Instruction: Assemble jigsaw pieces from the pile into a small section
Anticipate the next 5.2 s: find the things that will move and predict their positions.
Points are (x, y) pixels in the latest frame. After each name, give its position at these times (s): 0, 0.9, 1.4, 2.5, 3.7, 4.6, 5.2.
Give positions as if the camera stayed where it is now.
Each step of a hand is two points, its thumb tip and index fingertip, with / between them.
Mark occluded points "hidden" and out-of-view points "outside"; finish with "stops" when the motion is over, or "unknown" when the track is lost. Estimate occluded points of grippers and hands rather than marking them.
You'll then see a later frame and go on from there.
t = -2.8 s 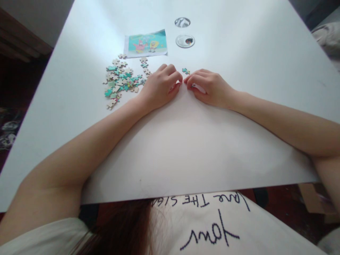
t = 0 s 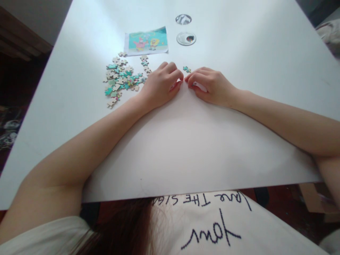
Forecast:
right hand: (194, 88)/(189, 90) (191, 90)/(189, 91) (192, 90)/(189, 91) (190, 91)/(188, 91) (188, 91)/(188, 92) stops

